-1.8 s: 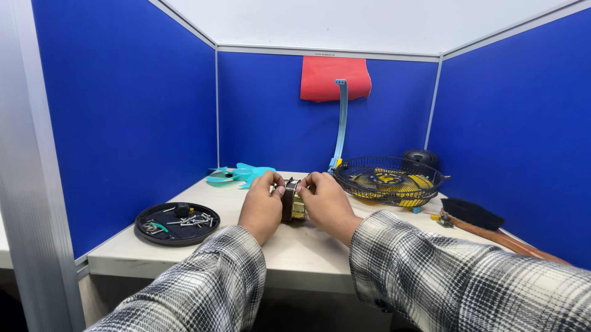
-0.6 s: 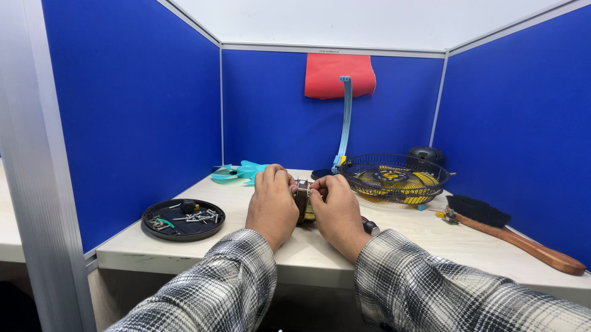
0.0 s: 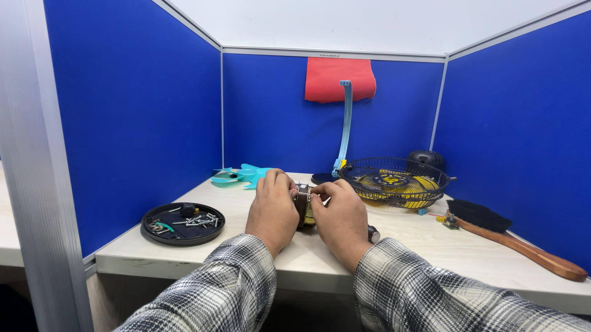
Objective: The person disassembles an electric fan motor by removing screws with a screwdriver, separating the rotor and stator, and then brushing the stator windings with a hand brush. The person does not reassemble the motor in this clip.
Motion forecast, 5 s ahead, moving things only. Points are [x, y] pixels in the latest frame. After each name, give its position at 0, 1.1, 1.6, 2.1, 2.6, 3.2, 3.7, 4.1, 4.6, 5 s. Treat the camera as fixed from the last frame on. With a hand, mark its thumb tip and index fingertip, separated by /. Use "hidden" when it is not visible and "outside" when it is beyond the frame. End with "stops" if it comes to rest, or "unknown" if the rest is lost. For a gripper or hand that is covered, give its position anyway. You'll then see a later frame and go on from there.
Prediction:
right hand: [316, 197]/[316, 197] [310, 198]/[311, 192] [318, 196]/[319, 197] [319, 199]/[321, 196] [319, 197]/[323, 198] [325, 187]/[325, 194] [315, 191]/[320, 197] [315, 189]/[319, 196] [315, 191]/[317, 197] [308, 197]/[315, 200]

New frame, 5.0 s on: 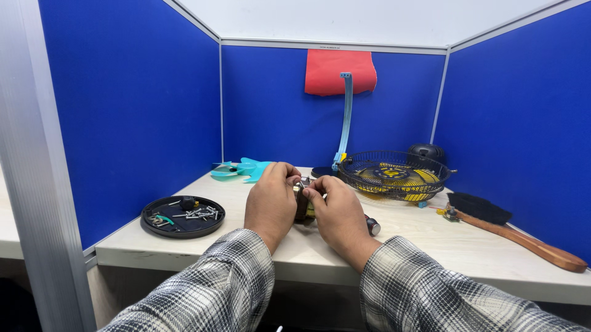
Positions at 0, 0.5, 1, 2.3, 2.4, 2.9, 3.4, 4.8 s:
right hand: [308, 190]/[315, 193] [305, 196]/[310, 196] [314, 186]/[313, 188] [315, 179]/[311, 200] [313, 182]/[310, 195] [310, 188]/[314, 188] stops

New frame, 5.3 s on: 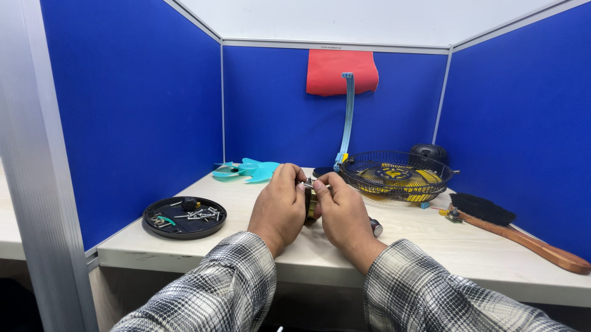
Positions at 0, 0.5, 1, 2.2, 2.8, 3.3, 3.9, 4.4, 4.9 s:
stator with copper windings: [307, 203] [308, 203] [308, 203] [304, 198] [303, 199] [298, 198] [296, 200] stops
long silver screw: [307, 185] [307, 186] [306, 186] [277, 163] hidden hidden hidden hidden hidden
left hand: [300, 184]/[299, 182] [300, 183]/[300, 182] [300, 185]/[300, 184] [270, 167]/[269, 164] [200, 202]/[178, 196] [294, 218]/[287, 165] [288, 193]/[284, 180] [296, 193]/[288, 193] [284, 188]/[280, 193]
right hand: [317, 182]/[314, 189] [315, 185]/[314, 194] [314, 183]/[313, 200] [322, 182]/[323, 199] [320, 210]/[324, 178] [311, 204]/[316, 174] [303, 208]/[328, 194] [294, 221]/[325, 190] [293, 220]/[324, 191]

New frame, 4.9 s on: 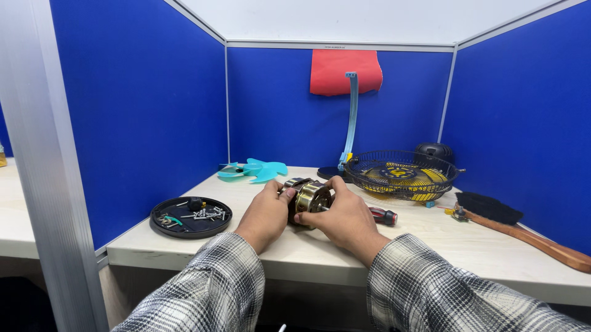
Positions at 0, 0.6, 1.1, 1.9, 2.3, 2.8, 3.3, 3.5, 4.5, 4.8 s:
stator with copper windings: [295, 200] [293, 204] [299, 200] [303, 199] [319, 200] [362, 184] [369, 183] [366, 186] [325, 197] [324, 196]
brass motor end cover: [289, 187] [281, 195] [277, 195] [276, 196] [257, 196] [273, 199] [274, 200] [274, 201] [259, 198] [259, 198]
brass motor end cover: [312, 199] [308, 202] [316, 199] [320, 198] [334, 192] [378, 187] [381, 193] [379, 194] [342, 193] [341, 192]
silver rotor with shaft: hidden hidden hidden [287, 199] [303, 210] [352, 176] [362, 171] [357, 173] [306, 198] [306, 198]
left hand: [288, 188]/[284, 193] [301, 179]/[301, 186] [292, 174]/[276, 182] [290, 171]/[288, 185] [256, 162]/[255, 177] [272, 175]/[266, 179] [271, 195]/[256, 197] [280, 197]/[260, 199] [313, 206]/[298, 194] [312, 206]/[296, 200]
right hand: [297, 220]/[328, 190] [302, 210]/[310, 187] [312, 201]/[307, 194] [320, 201]/[313, 190] [336, 183]/[331, 192] [385, 175]/[351, 175] [391, 183]/[361, 178] [389, 180]/[358, 177] [344, 180]/[328, 186] [341, 177]/[326, 186]

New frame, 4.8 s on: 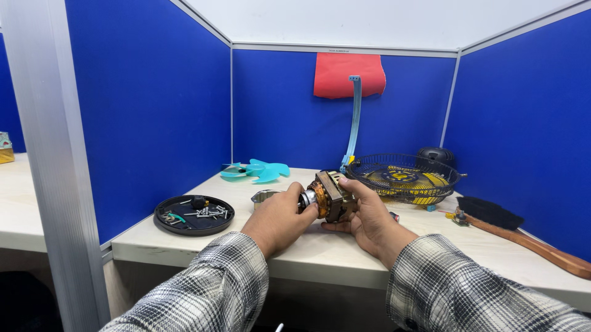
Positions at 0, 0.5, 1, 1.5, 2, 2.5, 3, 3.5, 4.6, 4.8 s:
stator with copper windings: [326, 196] [328, 198] [350, 188] [337, 198] [326, 216] stops
brass motor end cover: [343, 193] [345, 197] [368, 190] [349, 186] [333, 199] [328, 201] stops
silver rotor with shaft: [307, 198] [309, 197] [300, 189] [278, 178] [284, 184] [293, 198] [295, 200] [292, 195] [301, 210] [301, 210]
small brown shaft washer: hidden hidden [313, 189] [287, 174] [295, 182] [304, 197] [309, 200] [336, 187] [318, 192] [317, 194]
left hand: [313, 206]/[297, 201] [315, 207]/[302, 204] [304, 195]/[295, 194] [275, 172]/[283, 183] [285, 184]/[289, 186] [290, 188]/[295, 203] [290, 189]/[295, 205] [289, 187]/[294, 204] [311, 228]/[292, 195] [315, 216]/[313, 177]
right hand: [343, 178]/[328, 187] [344, 176]/[330, 194] [372, 171]/[349, 183] [341, 183]/[352, 178] [320, 200]/[345, 177] [304, 213]/[305, 188] [314, 211]/[310, 194] [339, 196]/[335, 181] [321, 199]/[316, 181] [323, 202]/[322, 177]

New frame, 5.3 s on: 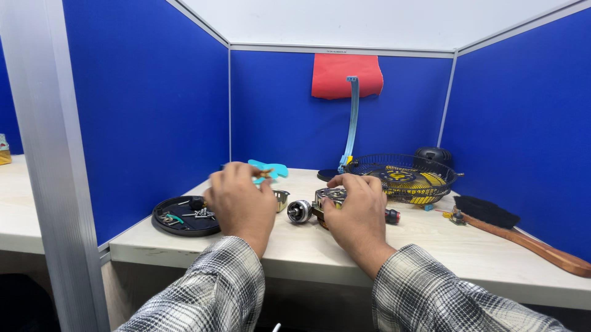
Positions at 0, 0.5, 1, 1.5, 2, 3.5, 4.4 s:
stator with copper windings: [321, 215] [325, 216] [328, 216] [358, 189] [346, 192] [239, 174] [326, 182]
brass motor end cover: [330, 197] [333, 197] [336, 197] [379, 188] [368, 191] [350, 200] [346, 215]
small brown shaft washer: [265, 173] [214, 185] [189, 222] stops
left hand: [265, 181]/[256, 176] [214, 196]/[191, 195] [235, 188]/[219, 171] [345, 213]/[321, 177] [360, 219]/[332, 170] [259, 163]/[226, 182] [343, 196]/[308, 163]
right hand: [325, 201]/[332, 188] [316, 211]/[347, 187] [320, 206]/[350, 190] [383, 172]/[357, 177] [363, 172]/[343, 180] [356, 186]/[348, 191] [368, 189]/[358, 184]

